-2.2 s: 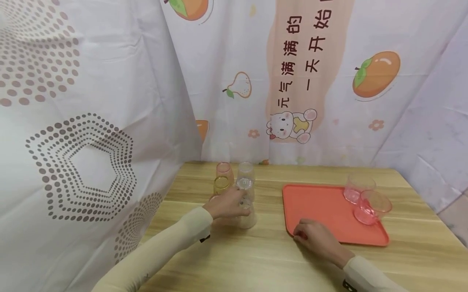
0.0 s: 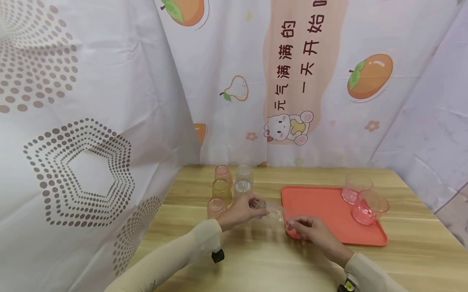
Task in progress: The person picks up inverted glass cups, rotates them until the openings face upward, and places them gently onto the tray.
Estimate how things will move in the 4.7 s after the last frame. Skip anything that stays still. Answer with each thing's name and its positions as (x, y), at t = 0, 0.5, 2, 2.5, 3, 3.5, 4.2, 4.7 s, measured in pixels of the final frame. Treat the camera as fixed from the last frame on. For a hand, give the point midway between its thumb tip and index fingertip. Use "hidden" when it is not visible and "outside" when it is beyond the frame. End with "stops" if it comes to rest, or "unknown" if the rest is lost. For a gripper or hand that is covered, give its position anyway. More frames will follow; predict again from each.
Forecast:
clear glass cup: (272, 214) (278, 217) (316, 211) (328, 212) (339, 217) (345, 218) (351, 223) (354, 227)
left hand: (265, 211) (269, 214) (280, 236) stops
right hand: (288, 226) (292, 222) (327, 219) (342, 222) (351, 226) (353, 228) (357, 233) (362, 238)

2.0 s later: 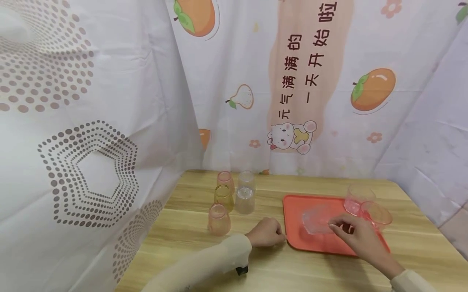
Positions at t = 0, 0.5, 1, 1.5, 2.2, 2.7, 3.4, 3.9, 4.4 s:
clear glass cup: (319, 220) (331, 221) (342, 226) (348, 228) (354, 233) (357, 237) (359, 238) (360, 239) (362, 237)
right hand: (330, 228) (345, 232) (354, 236) (356, 239) (360, 244) (365, 249) (366, 248) (353, 238) (326, 243)

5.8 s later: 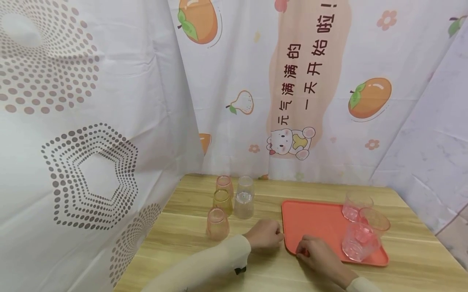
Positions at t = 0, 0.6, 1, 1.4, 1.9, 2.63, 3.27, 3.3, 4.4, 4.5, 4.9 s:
pink glass cup: (217, 224) (217, 224) (217, 224) (217, 224) (219, 223) (219, 222) (226, 224) (227, 224) (248, 228) (249, 228) (259, 230)
left hand: (277, 240) (253, 221) (229, 213) (220, 216) (218, 220) (221, 219) (224, 221) (225, 221) (246, 223) (248, 224) (254, 224)
right hand: (297, 260) (297, 260) (297, 260) (297, 260) (297, 260) (296, 260) (296, 260) (296, 260) (294, 258) (291, 257) (283, 249)

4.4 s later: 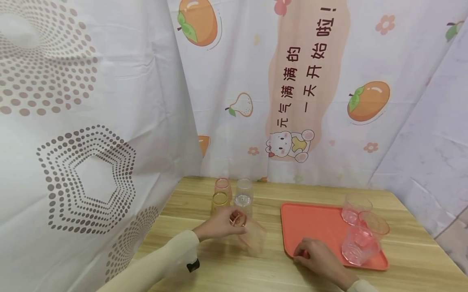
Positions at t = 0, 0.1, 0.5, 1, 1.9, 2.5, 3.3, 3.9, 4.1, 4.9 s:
pink glass cup: (248, 232) (250, 232) (260, 234) (269, 236) (285, 226) (299, 215) (321, 207) (329, 205) stops
left hand: (245, 227) (247, 227) (253, 228) (258, 230) (266, 248) (278, 255) (284, 253) stops
right hand: (294, 262) (291, 260) (283, 253) (281, 243) (292, 232) (307, 222) (328, 212) (336, 212) (337, 213) (339, 209)

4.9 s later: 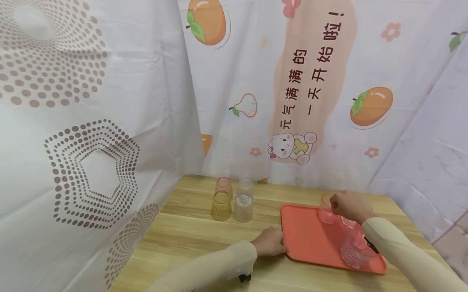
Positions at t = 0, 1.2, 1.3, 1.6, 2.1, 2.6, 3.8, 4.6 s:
left hand: (283, 255) (284, 256) (284, 255) (284, 255) (285, 255) (284, 255) (263, 226) (228, 201)
right hand: (340, 211) (325, 219) (322, 220) (316, 227) (309, 243) (301, 260) (297, 266) (298, 266)

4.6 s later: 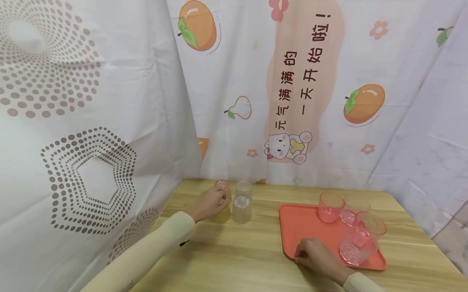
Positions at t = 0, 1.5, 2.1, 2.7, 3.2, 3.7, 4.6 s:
yellow glass cup: (222, 210) (221, 208) (219, 210) (220, 216) (225, 221) (234, 229) (252, 235)
left hand: (225, 202) (221, 200) (220, 204) (221, 209) (227, 214) (235, 221) (250, 229)

